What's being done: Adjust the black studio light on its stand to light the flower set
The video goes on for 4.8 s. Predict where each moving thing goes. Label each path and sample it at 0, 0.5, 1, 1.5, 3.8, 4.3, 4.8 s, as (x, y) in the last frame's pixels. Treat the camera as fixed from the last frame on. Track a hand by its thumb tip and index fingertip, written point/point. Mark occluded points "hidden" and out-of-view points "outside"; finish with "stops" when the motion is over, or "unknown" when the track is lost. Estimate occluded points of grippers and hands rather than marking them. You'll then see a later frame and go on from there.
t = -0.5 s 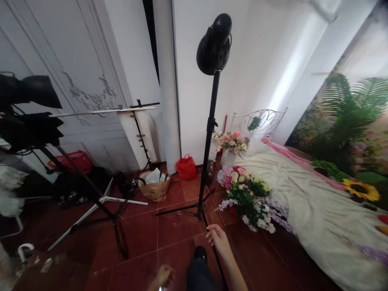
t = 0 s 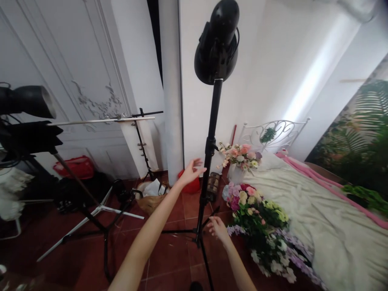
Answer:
black dome-shaped studio lamp: (217, 44) (216, 54) (215, 53) (213, 54) (217, 52) (212, 51) (214, 51)
left hand: (205, 170)/(202, 160) (219, 146)/(216, 139) (218, 146)/(215, 142) stops
right hand: (211, 217)/(211, 219) (214, 202)/(211, 194) stops

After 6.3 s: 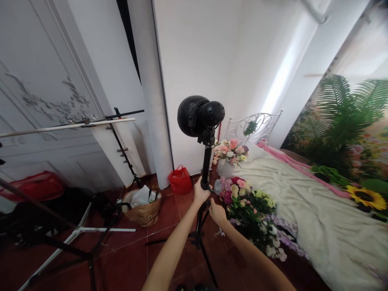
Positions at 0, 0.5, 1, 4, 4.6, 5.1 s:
black dome-shaped studio lamp: (199, 116) (196, 131) (197, 131) (196, 134) hidden hidden
left hand: (210, 186)/(209, 183) (209, 192)/(207, 189) (209, 193)/(205, 190) outside unknown
right hand: (212, 207)/(211, 199) (211, 206)/(211, 200) (211, 206)/(210, 199) outside unknown

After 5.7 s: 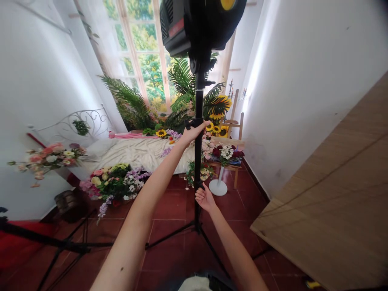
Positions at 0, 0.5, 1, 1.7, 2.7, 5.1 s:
black LED studio light with red stripe: (201, 24) (199, 27) (198, 85) (197, 116) (197, 119) hidden
left hand: (211, 122)/(207, 127) (212, 123)/(207, 130) (208, 152)/(205, 157) (207, 165)/(203, 169) (206, 168)/(203, 170) outside

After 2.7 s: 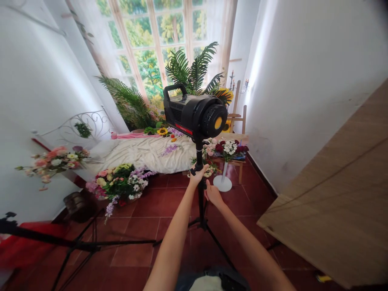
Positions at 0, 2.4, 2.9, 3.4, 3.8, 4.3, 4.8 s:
left hand: (209, 166)/(205, 169) outside outside outside outside outside outside

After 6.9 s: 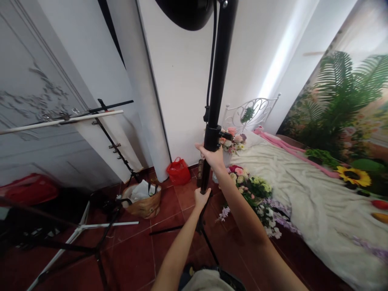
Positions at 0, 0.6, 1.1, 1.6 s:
right hand: (197, 145)/(201, 149) (217, 173)/(213, 169) (212, 194)/(211, 195) unknown

